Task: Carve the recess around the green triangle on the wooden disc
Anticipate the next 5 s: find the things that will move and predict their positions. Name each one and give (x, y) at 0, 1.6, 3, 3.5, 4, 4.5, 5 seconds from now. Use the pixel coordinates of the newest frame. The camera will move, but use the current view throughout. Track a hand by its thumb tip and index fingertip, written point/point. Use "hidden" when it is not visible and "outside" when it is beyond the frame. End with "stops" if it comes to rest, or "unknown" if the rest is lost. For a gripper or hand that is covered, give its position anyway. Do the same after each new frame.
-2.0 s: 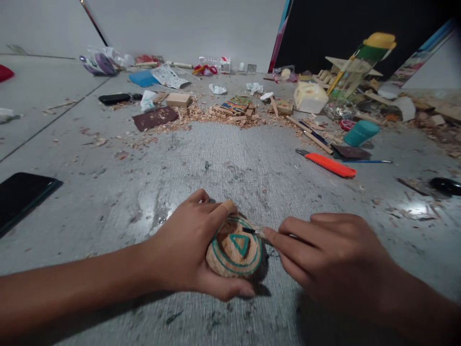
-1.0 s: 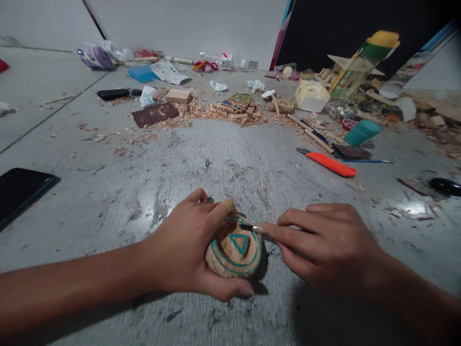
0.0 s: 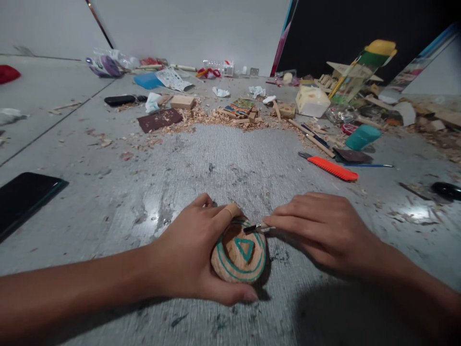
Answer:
wooden disc with green triangle: (240, 251) (173, 140) (171, 140) (218, 203) (257, 256) (270, 247) (237, 218)
wooden-handled carving chisel: (265, 228) (247, 314) (227, 219) (248, 150) (288, 170) (297, 177) (295, 186)
left hand: (264, 308)/(244, 231) (147, 152)/(189, 112) (150, 153)/(195, 113) (172, 182)/(236, 165) (218, 244)/(238, 224) (254, 281)/(279, 262) (258, 306)/(291, 270)
right hand: (285, 231)/(265, 225) outside (245, 221)/(246, 224) (247, 147)/(251, 154) (294, 177)/(290, 172) (296, 183)/(290, 184) (341, 160)/(272, 157)

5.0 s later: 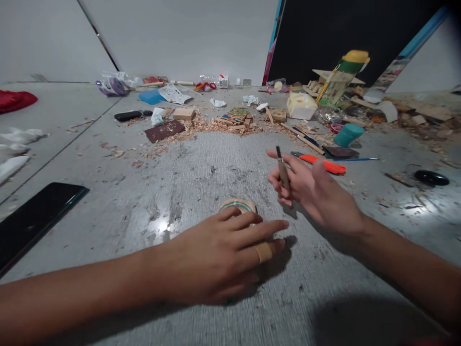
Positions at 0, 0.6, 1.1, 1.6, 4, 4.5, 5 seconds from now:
wooden disc with green triangle: (239, 209) (239, 209) (239, 209) (242, 234) (254, 201) (254, 202) (242, 205)
wooden-handled carving chisel: (284, 176) (264, 168) (265, 172) (281, 162) (264, 181) (264, 181) (268, 175)
left hand: (260, 277)/(286, 247) (260, 269)/(294, 239) (263, 271)/(292, 249) (249, 268)/(267, 203) unknown
right hand: (313, 151)/(264, 155) (383, 112)/(251, 129) (359, 130)/(248, 137) (283, 152)/(268, 139) (255, 191)/(254, 181) (255, 191)/(254, 181) (253, 187)/(251, 175)

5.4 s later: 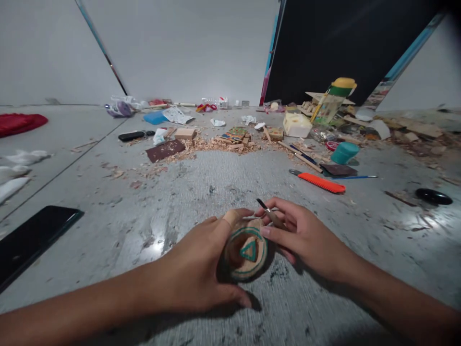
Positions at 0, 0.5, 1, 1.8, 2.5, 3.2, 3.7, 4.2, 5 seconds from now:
wooden disc with green triangle: (246, 252) (238, 253) (238, 256) (237, 266) (237, 268) (237, 258) (241, 265) stops
wooden-handled carving chisel: (274, 218) (274, 216) (267, 245) (269, 250) (269, 245) (269, 244) (267, 252) (262, 257) (267, 244)
left hand: (254, 292)/(254, 222) (235, 286)/(250, 229) (238, 297)/(248, 235) (242, 310)/(245, 246) (239, 312)/(245, 244) (248, 292)/(243, 233) (246, 289)/(246, 244) (258, 305)/(240, 249) (259, 307)/(240, 242)
right hand: (255, 231)/(258, 222) (272, 223)/(260, 220) (278, 244)/(265, 241) (281, 260)/(268, 257) (272, 248)/(260, 246) (271, 243)/(262, 246) (277, 250)/(271, 258) (285, 265)/(259, 247) (279, 245)/(260, 237)

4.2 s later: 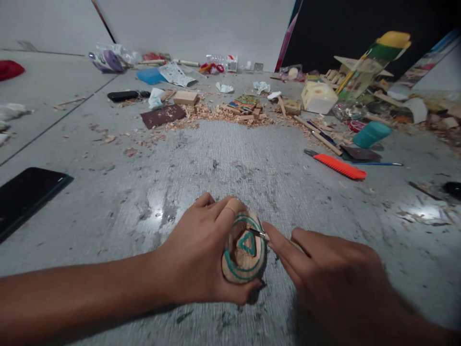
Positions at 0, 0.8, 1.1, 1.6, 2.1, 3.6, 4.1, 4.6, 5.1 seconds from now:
wooden-handled carving chisel: (268, 239) (277, 228) (273, 232) (268, 231) (267, 228) (268, 235) (265, 234) (268, 236) (262, 241)
left hand: (261, 289)/(245, 231) (263, 291)/(245, 223) (267, 296)/(244, 225) (269, 288)/(244, 222) (265, 287)/(241, 221) (262, 296)/(245, 227) (268, 307)/(243, 231) (264, 304)/(247, 229) (268, 302)/(245, 234)
right hand: (294, 251)/(266, 230) (291, 230)/(269, 220) (287, 235)/(266, 225) (298, 247)/(265, 226) (285, 235)/(261, 220) (280, 239)/(259, 231) (283, 240)/(257, 225) (277, 238)/(259, 233) (289, 256)/(264, 235)

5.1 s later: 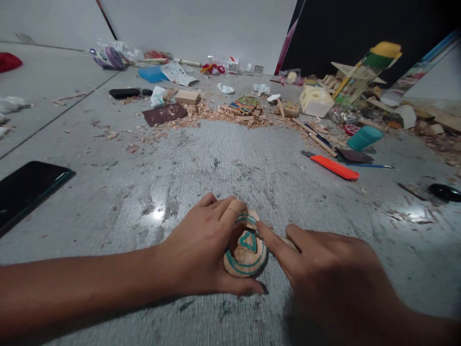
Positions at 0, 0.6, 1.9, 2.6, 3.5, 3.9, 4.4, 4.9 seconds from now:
wooden-handled carving chisel: (261, 235) (270, 231) (275, 227) (265, 233) (267, 230) (270, 233) (266, 233) (266, 229)
left hand: (267, 290)/(245, 228) (267, 297)/(246, 222) (264, 300)/(249, 225) (267, 296)/(248, 224) (265, 300)/(248, 224) (264, 297)/(247, 230) (261, 301)/(248, 230) (258, 305)/(251, 227)
right hand: (286, 249)/(263, 229) (281, 232)/(261, 220) (278, 227)/(261, 220) (276, 238)/(260, 219) (287, 233)/(263, 218) (284, 235)/(265, 222) (282, 232)/(258, 221) (276, 234)/(257, 218)

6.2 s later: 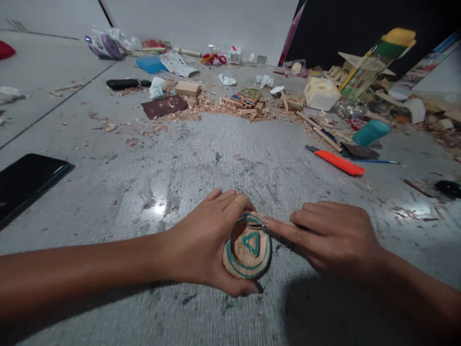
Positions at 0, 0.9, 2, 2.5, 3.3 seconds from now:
wooden disc with green triangle: (248, 245) (249, 241) (204, 129) (238, 200) (254, 251)
wooden-handled carving chisel: (269, 230) (268, 223) (304, 206) (305, 210) (291, 236)
left hand: (259, 291)/(253, 224) (259, 290)/(255, 220) (190, 140)/(221, 150) (242, 228)/(252, 170) (271, 309)/(265, 225)
right hand: (289, 227)/(265, 219) (284, 227)/(262, 216) (310, 214)/(294, 202) (310, 216)/(296, 204) (307, 236)/(292, 231)

